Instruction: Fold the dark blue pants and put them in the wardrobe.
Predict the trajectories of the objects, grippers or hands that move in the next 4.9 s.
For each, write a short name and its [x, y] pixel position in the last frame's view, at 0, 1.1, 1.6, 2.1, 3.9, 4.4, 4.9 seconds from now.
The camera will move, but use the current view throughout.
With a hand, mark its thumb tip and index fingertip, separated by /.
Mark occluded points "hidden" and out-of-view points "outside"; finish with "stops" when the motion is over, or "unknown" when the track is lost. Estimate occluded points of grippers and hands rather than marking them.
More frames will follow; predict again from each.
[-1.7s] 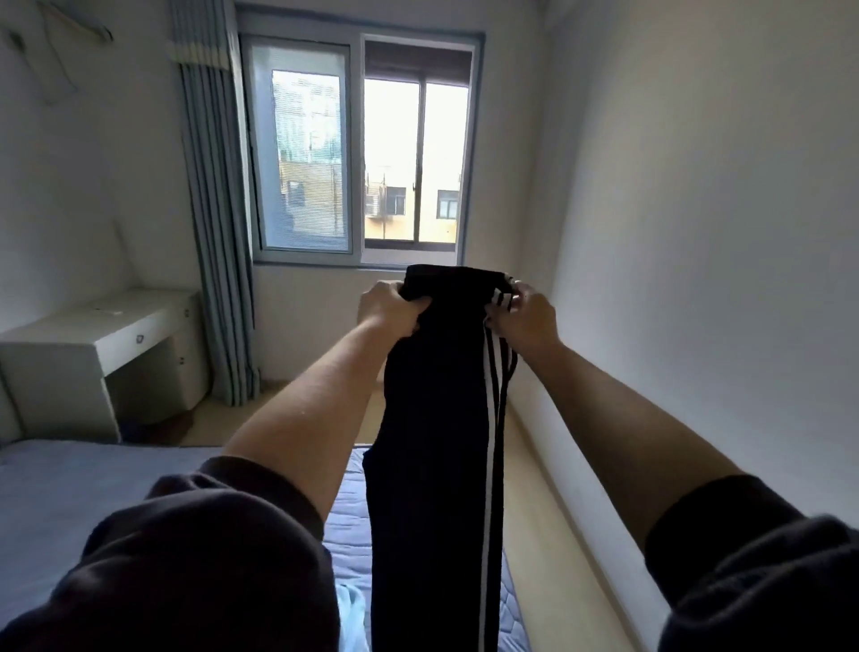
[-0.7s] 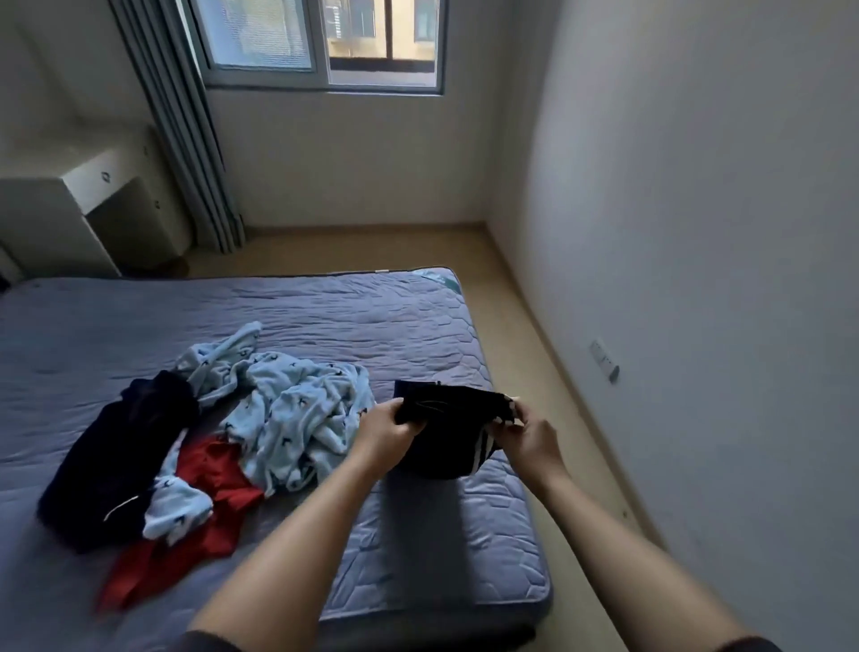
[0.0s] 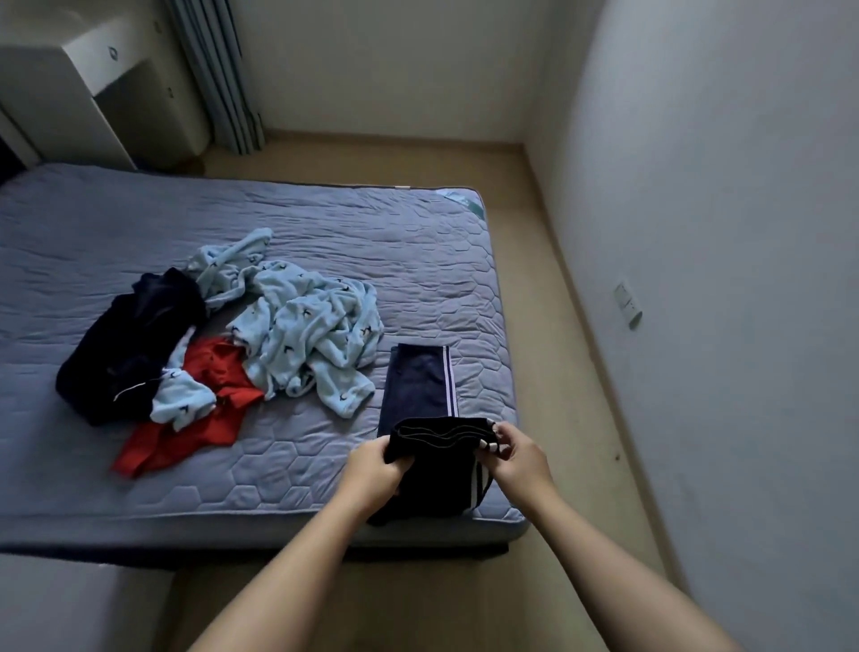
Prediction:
dark blue pants with white stripes: [429, 450] [416, 414] [418, 434] [419, 446] [421, 397] [422, 411] [422, 427]
left hand: [412, 454]/[411, 459] [402, 340]/[402, 343] [394, 406]/[385, 407] [390, 467]/[385, 467] [403, 393]/[399, 396] unknown
right hand: [472, 448]/[482, 445] [438, 341]/[442, 341] [440, 402]/[446, 404] [443, 461]/[444, 462] [443, 405]/[448, 404] unknown

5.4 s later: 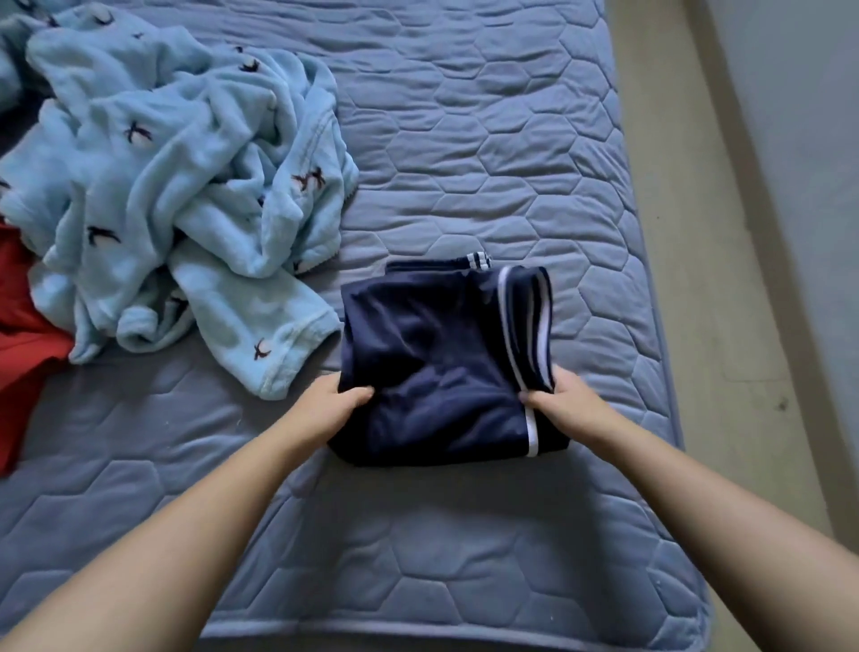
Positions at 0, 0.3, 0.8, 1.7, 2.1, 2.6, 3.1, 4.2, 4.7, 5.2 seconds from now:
dark blue pants with white stripes: [446, 363] [458, 325] [458, 347] hidden hidden hidden hidden hidden hidden hidden
left hand: [370, 387]/[376, 393] [362, 321]/[375, 315] [413, 350]/[401, 366] unknown
right hand: [521, 391]/[508, 371] [531, 332]/[531, 313] [490, 341]/[496, 355] unknown

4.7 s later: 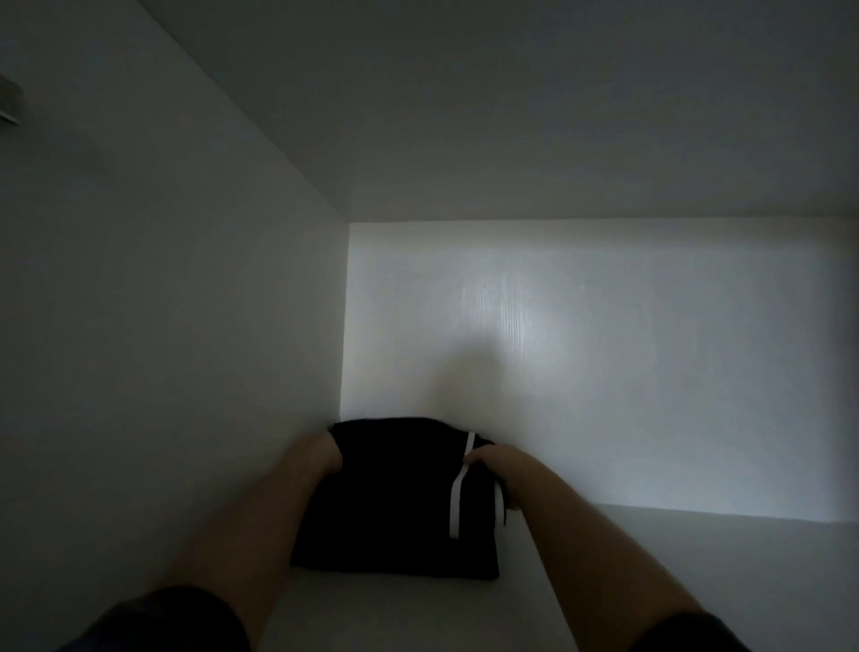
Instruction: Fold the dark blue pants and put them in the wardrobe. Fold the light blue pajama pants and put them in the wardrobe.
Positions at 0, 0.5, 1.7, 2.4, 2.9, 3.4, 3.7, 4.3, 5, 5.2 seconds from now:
dark blue pants with white stripes: [407, 481] [397, 480] [391, 490] outside outside hidden hidden hidden hidden hidden
right hand: [464, 461]/[471, 463] [446, 475]/[476, 452] [404, 504]/[409, 482] outside unknown

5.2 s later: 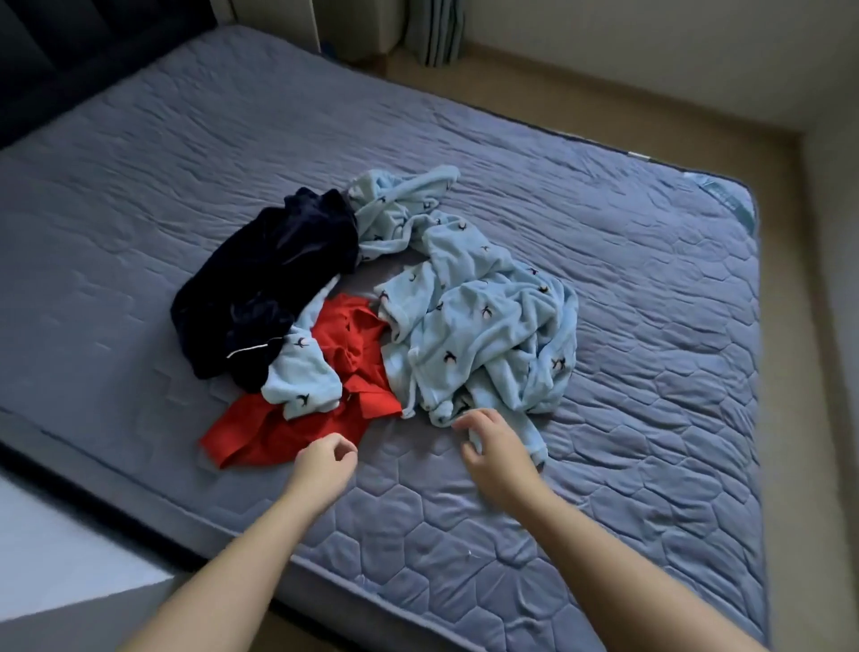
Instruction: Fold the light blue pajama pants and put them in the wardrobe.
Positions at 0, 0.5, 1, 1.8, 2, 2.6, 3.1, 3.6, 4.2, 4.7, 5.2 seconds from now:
light blue penguin pajama pants: [389, 212] [381, 217] [355, 297] [441, 359] [454, 397] [444, 440] [429, 426] [432, 402] [427, 545] [552, 372] [620, 228]
left hand: [351, 457]/[358, 457] [300, 389]/[284, 377] [327, 388]/[335, 397] [450, 395]/[461, 367] [446, 537]/[462, 534] [419, 451]/[419, 446] [401, 380]/[384, 366] [402, 413]/[430, 403] unknown
right hand: [464, 439]/[450, 425] [399, 417]/[396, 401] [338, 356]/[330, 365] [514, 434]/[489, 409] [498, 394]/[491, 400] [497, 528]/[503, 535] [440, 466]/[430, 435] [478, 379]/[467, 365] outside unknown

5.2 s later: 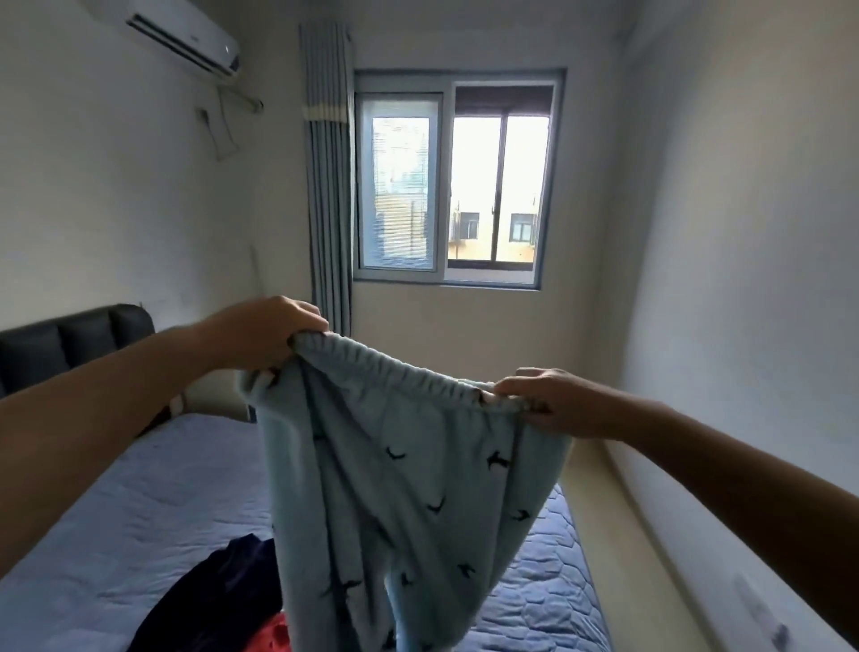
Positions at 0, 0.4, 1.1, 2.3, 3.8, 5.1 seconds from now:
light blue penguin pajama pants: [403, 518] [417, 484] [473, 513] [466, 619] [479, 498] [502, 473]
left hand: [285, 353]/[314, 348] [284, 308]/[270, 289] [340, 330]/[325, 336] [338, 445]/[343, 453] [450, 317]/[442, 328] [498, 323]/[507, 303]
right hand: [523, 411]/[491, 401] [620, 288]/[631, 289] [635, 334]/[637, 344] [618, 483]/[604, 479] [540, 314]/[541, 324] [524, 344]/[525, 314]

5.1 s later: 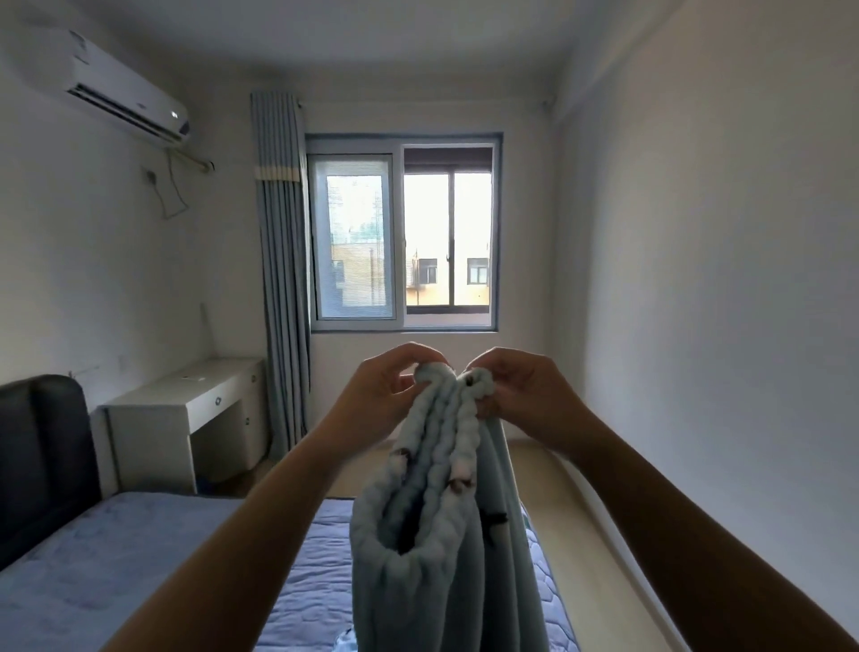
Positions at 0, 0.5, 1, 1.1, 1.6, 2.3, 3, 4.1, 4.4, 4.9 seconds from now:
light blue penguin pajama pants: [450, 551] [437, 584] [441, 609] [443, 611] [461, 644] [454, 588] [489, 482] [447, 419] [478, 408] [513, 404]
left hand: [438, 387]/[444, 367] [448, 427]/[412, 406] [392, 524]/[405, 526] [382, 527]/[391, 527] [375, 576]/[381, 561] [398, 480]/[402, 440] [437, 412]/[435, 365] [418, 245]/[413, 228] [440, 247]/[442, 253] [480, 276]/[476, 297]
right hand: [465, 406]/[463, 377] [461, 454]/[457, 427] [471, 463]/[480, 439] [469, 462]/[478, 439] [484, 506]/[496, 485] [515, 421]/[507, 414] [536, 307]/[521, 306] [523, 236]/[518, 234] [540, 244]/[537, 250] [565, 277]/[565, 296]

